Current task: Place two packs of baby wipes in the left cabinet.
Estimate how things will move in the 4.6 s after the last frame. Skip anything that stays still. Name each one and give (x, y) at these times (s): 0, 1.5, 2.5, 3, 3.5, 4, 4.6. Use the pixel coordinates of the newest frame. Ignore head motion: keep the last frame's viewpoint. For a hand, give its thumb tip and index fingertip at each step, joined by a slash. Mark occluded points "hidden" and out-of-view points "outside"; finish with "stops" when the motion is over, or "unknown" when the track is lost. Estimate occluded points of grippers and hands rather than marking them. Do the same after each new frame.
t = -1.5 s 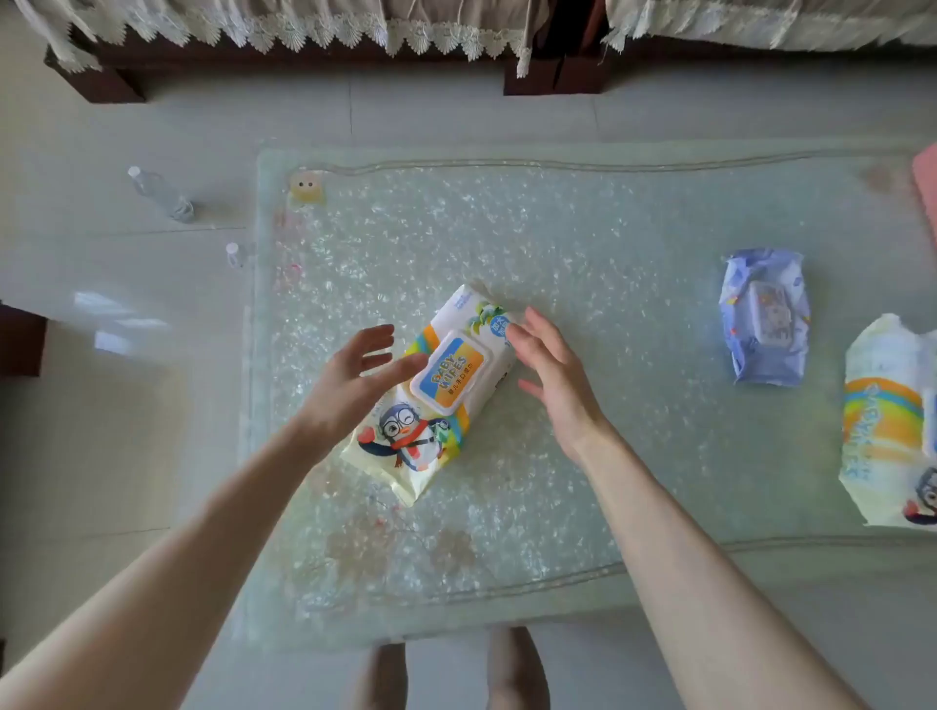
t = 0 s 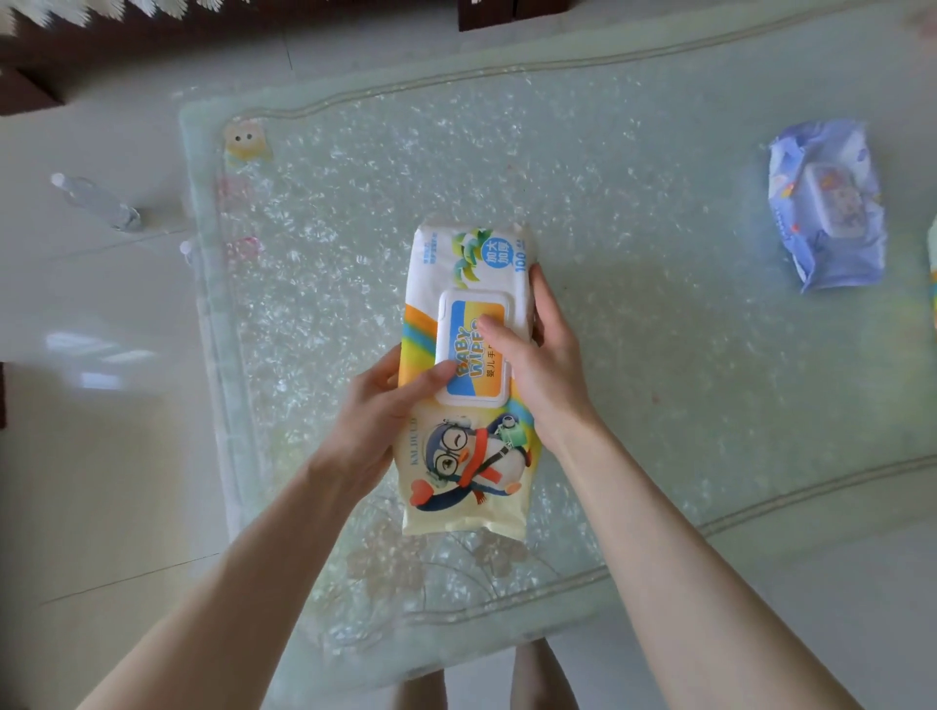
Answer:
penguin baby wipes pack: (468, 381) outside (579, 661) (554, 589) (554, 581) (562, 601) (530, 657)
white cabinet door: hidden (388, 555) (388, 555) (388, 555) (401, 552) (410, 570) (389, 648)
left hand: (452, 370)/(458, 352) outside (579, 681)/(549, 636) (550, 604)/(518, 564) (489, 561)/(472, 556) (490, 577)/(478, 594) (458, 674)/(435, 689)
right hand: (478, 324)/(519, 267) outside (583, 644)/(575, 612) (557, 572)/(552, 550) (556, 562)/(553, 540) (563, 581)/(559, 558) (526, 640)/(522, 617)

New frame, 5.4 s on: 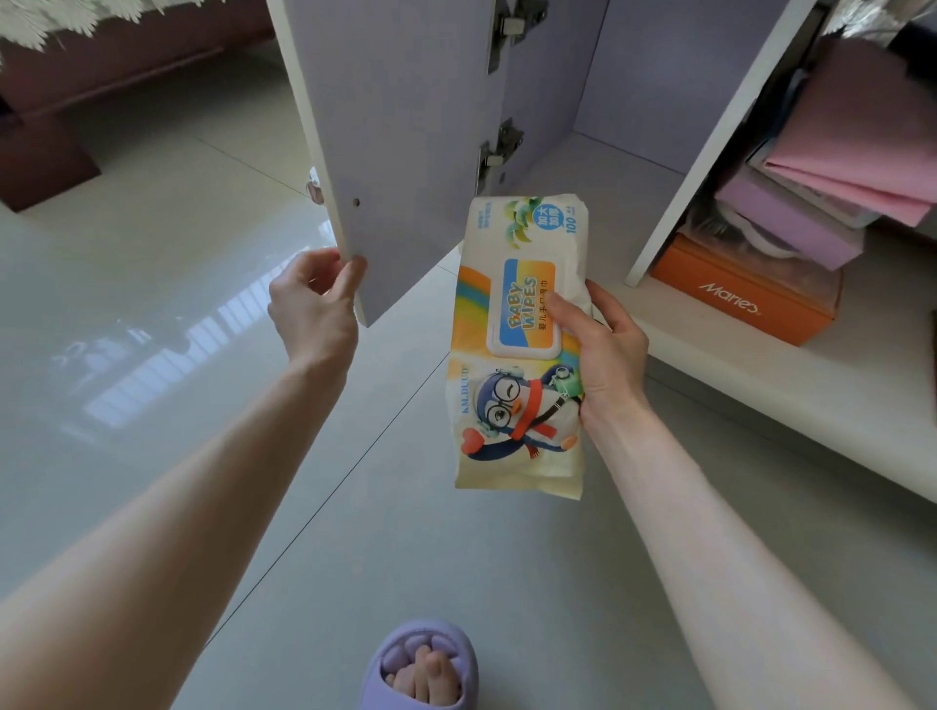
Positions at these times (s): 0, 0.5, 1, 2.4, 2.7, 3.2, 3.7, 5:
penguin baby wipes pack: (520, 345) (528, 326) (549, 272) (563, 187) (565, 186) (569, 161) (571, 148) (573, 141)
left hand: (359, 257)/(351, 258) (402, 299)/(388, 324) (519, 294)/(508, 283) (532, 252)/(515, 223) (532, 250)/(514, 220) (539, 219)/(512, 199) (546, 204)/(524, 198) (550, 199)/(541, 187)
right hand: (543, 294)/(566, 274) (550, 281)/(574, 269) (568, 243)/(589, 239) (557, 227)/(591, 200) (560, 232)/(593, 209) (567, 202)/(599, 184) (568, 184)/(600, 174) (577, 184)/(595, 171)

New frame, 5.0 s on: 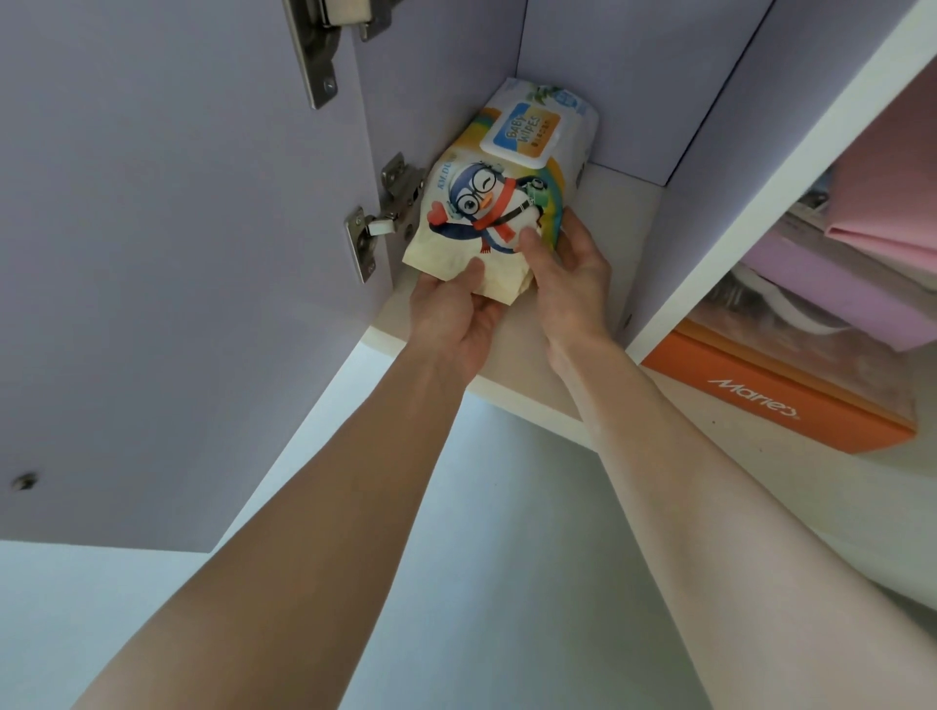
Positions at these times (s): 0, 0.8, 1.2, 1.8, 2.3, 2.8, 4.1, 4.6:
penguin baby wipes pack: (505, 179) (508, 63) stops
left hand: (482, 263)/(470, 238) (471, 343)/(439, 312) unknown
right hand: (520, 237)/(545, 209) (534, 281)/(551, 260) unknown

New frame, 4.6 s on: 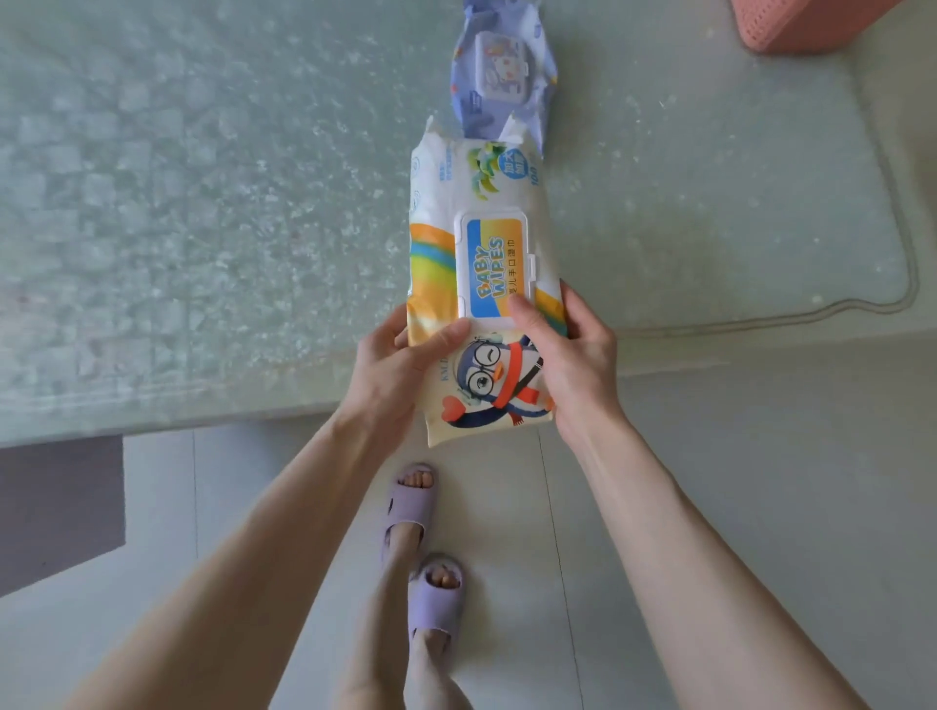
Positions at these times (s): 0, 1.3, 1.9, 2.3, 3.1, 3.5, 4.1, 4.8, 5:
penguin baby wipes pack: (483, 287) outside (53, 572) (97, 501) (117, 433) (114, 409) (117, 400) (109, 405) (99, 394)
left hand: (467, 328)/(463, 313) outside (42, 623)/(65, 585) (101, 528)/(101, 514) (122, 456)/(118, 440) (119, 433)/(117, 419) (117, 423)/(113, 411) (142, 445)/(128, 432) (128, 429)/(108, 420)
right hand: (506, 299)/(516, 283) outside/(1, 598) (65, 570)/(83, 538) (110, 500)/(118, 479) (129, 442)/(134, 415) (127, 422)/(135, 396) (130, 409)/(140, 383) (123, 406)/(141, 376) (114, 392)/(133, 366)

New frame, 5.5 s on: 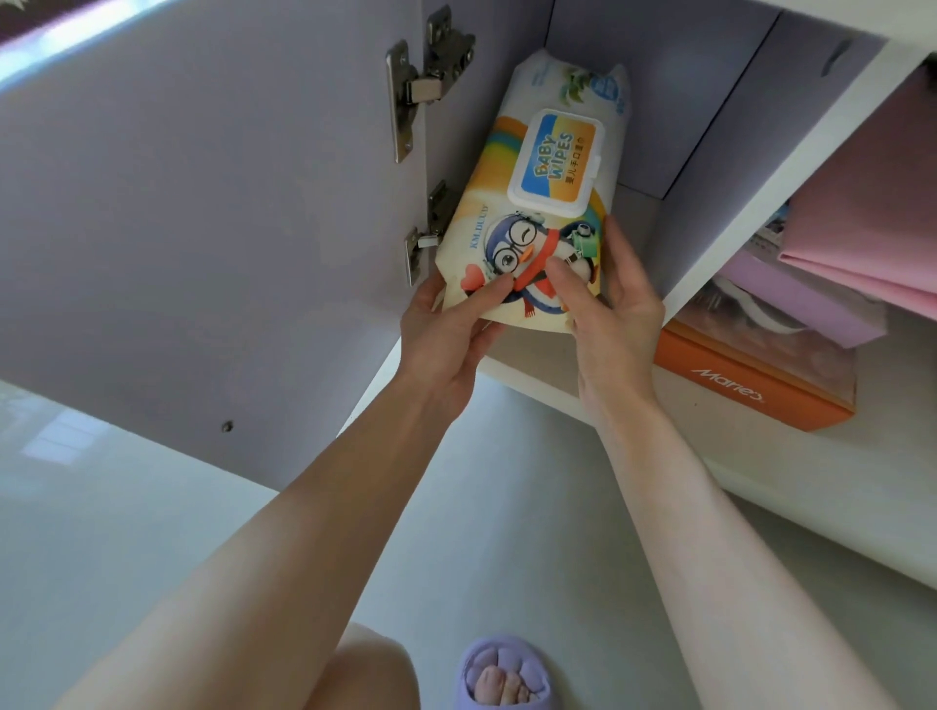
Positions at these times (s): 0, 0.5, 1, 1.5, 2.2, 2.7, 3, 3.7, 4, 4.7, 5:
penguin baby wipes pack: (536, 193) (529, 176) (529, 134) (527, 135) (533, 123) (532, 125) (514, 99) stops
left hand: (509, 279)/(476, 260) (509, 269)/(490, 244) (511, 206)/(499, 195) (522, 234)/(499, 206) (529, 207)/(511, 186) (527, 243)/(498, 222) (527, 287)/(499, 254) unknown
right hand: (547, 265)/(595, 221) (548, 248)/(583, 212) (547, 187)/(581, 157) (545, 212)/(582, 174) (545, 186)/(575, 153) (549, 224)/(587, 194) (552, 253)/(579, 222) unknown

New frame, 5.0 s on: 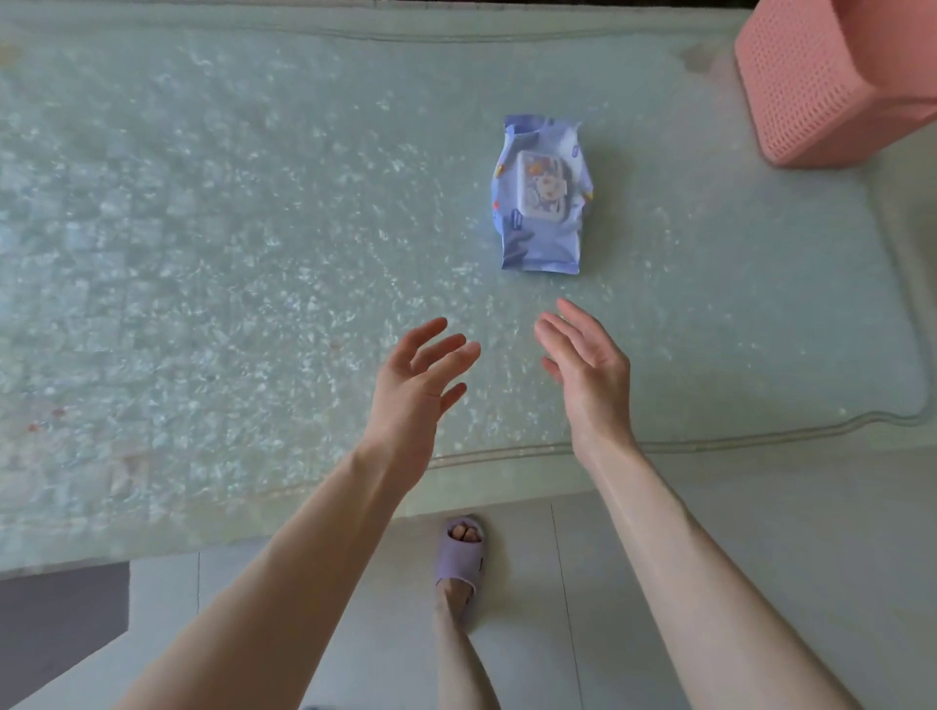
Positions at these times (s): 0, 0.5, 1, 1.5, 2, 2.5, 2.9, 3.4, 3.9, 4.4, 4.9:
purple wipes pack: (542, 193) (542, 193) (543, 190) (541, 180) (502, 213) (327, 301) (102, 480) outside (37, 708) (117, 610) (131, 530)
left hand: (474, 349)/(455, 318) (524, 257)/(500, 241) (529, 207)/(500, 206) (528, 200)/(521, 183) (488, 246)/(480, 220) (312, 342)/(286, 333) (73, 551)/(20, 554) outside outside (95, 679)/(78, 664) (125, 582)/(102, 574)
right hand: (534, 326)/(549, 298) (574, 254)/(593, 235) (564, 198)/(587, 186) (554, 200)/(589, 182) (510, 218)/(535, 207) (341, 311)/(383, 262) (95, 502)/(118, 457) outside outside/(48, 697) (113, 634)/(139, 588) (129, 556)/(149, 517)

